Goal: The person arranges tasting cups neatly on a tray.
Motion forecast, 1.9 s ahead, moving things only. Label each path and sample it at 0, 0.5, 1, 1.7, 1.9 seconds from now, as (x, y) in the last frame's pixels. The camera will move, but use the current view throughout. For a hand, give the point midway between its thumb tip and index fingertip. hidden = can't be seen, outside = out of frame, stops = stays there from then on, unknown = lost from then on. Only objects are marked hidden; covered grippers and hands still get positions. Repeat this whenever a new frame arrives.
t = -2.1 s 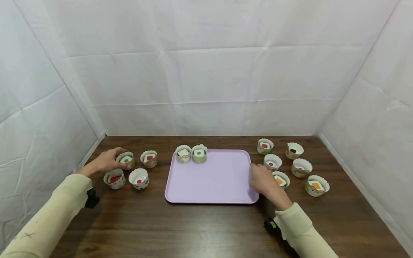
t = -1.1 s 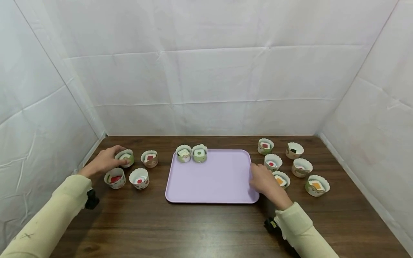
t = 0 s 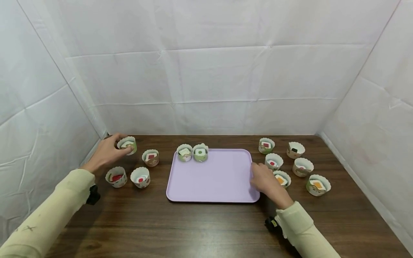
patterned paper cup with green-dot sample: (127, 145) (135, 139) (147, 135) (168, 134) (175, 134)
left hand: (135, 142) (143, 136) (154, 133) (175, 131) (181, 131)

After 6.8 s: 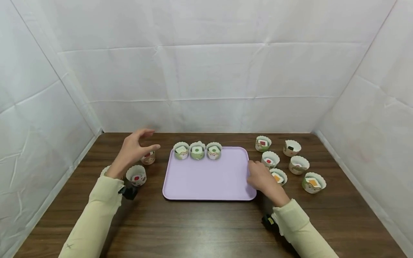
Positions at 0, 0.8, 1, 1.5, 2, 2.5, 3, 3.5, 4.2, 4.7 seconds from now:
paper cup with red-square sample: (148, 157) (148, 157) (146, 156) (147, 156) (148, 156) (148, 155) (150, 150) (154, 142) (170, 134) (182, 131)
left hand: (161, 138) (152, 150) (151, 152) (154, 152) (155, 152) (155, 152) (158, 147) (162, 140) (177, 132) (189, 130)

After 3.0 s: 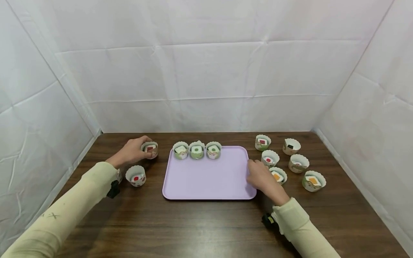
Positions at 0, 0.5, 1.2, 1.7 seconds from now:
paper cup with red-square sample: (150, 150) (153, 142) (169, 134) (181, 131)
left hand: (157, 147) (161, 140) (176, 132) (188, 130)

